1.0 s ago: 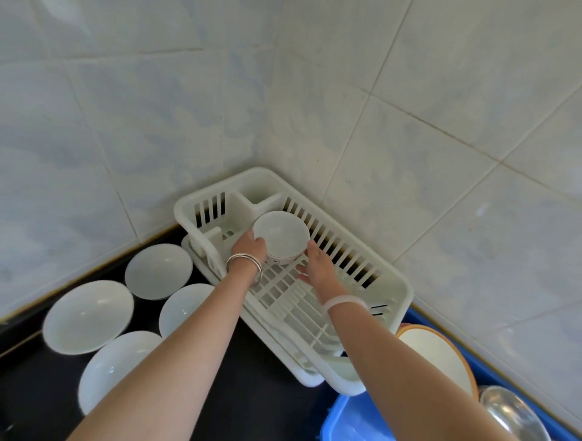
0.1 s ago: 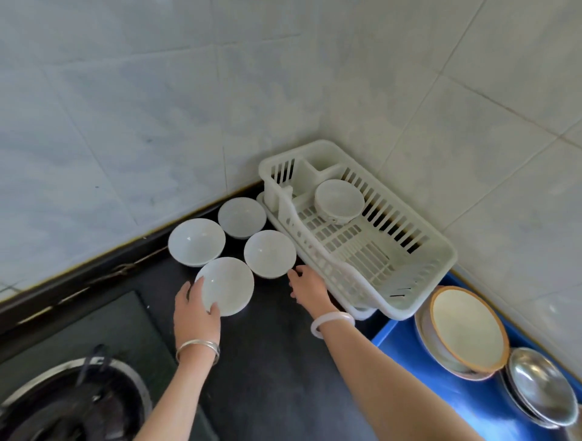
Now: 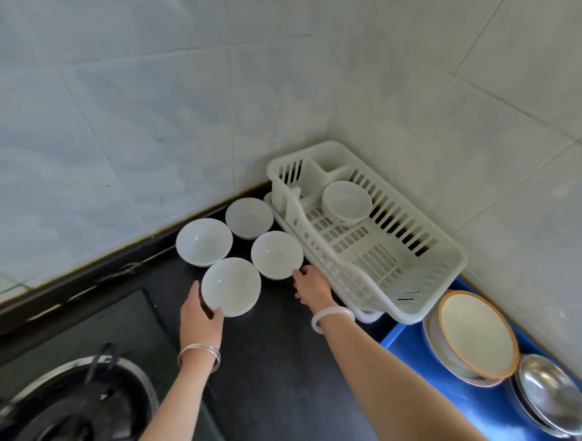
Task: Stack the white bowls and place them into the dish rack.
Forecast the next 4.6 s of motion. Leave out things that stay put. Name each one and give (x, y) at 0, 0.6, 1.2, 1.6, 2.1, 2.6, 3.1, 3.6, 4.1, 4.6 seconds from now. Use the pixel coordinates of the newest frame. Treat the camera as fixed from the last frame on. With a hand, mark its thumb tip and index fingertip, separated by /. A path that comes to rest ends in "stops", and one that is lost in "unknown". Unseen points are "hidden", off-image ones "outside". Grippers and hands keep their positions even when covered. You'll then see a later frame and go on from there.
white bowl: (231, 286) (231, 287) (232, 294) (233, 294) (266, 264) (387, 236) (393, 254) stops
white bowl: (277, 255) (274, 250) (231, 284) (232, 283) (268, 256) (392, 228) (398, 247) stops
left hand: (220, 309)/(198, 281) (218, 307)/(203, 290) (208, 294)/(206, 286) (212, 297)/(208, 284) (244, 268)/(239, 247) (366, 236)/(368, 222) (376, 254)/(375, 246) (377, 250)/(378, 241) (373, 232)/(383, 237) (242, 244)/(238, 230)
right hand: (293, 269)/(295, 272) (295, 267)/(296, 257) (259, 282)/(257, 289) (254, 284)/(254, 271) (294, 262)/(292, 239) (416, 219)/(411, 237) (413, 227)/(411, 241) (418, 240)/(420, 239) (411, 234)/(407, 226) (290, 241)/(286, 245)

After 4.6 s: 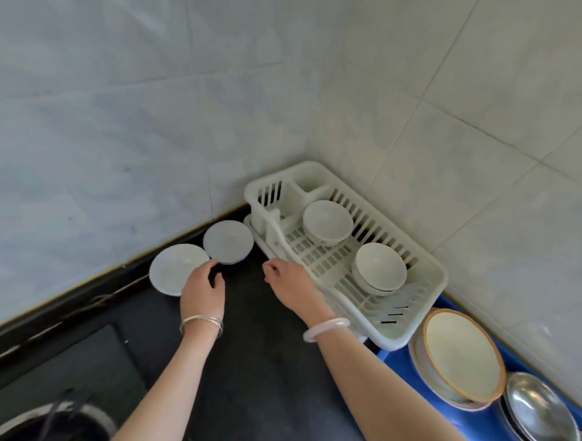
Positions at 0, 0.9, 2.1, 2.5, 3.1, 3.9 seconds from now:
white bowl: (177, 268) (183, 270) (187, 277) (245, 232) (331, 257) (327, 266)
white bowl: (228, 242) (230, 234) (184, 268) (243, 224) (335, 250) (330, 261)
left hand: (217, 272)/(214, 257) (166, 288)/(156, 277) (154, 271)/(154, 270) (207, 226)/(209, 222) (312, 243)/(316, 241) (310, 239)/(311, 249)
right hand: (268, 266)/(265, 270) (247, 250)/(245, 245) (205, 273)/(207, 259) (270, 233)/(270, 219) (351, 270)/(351, 265) (347, 274)/(347, 274)

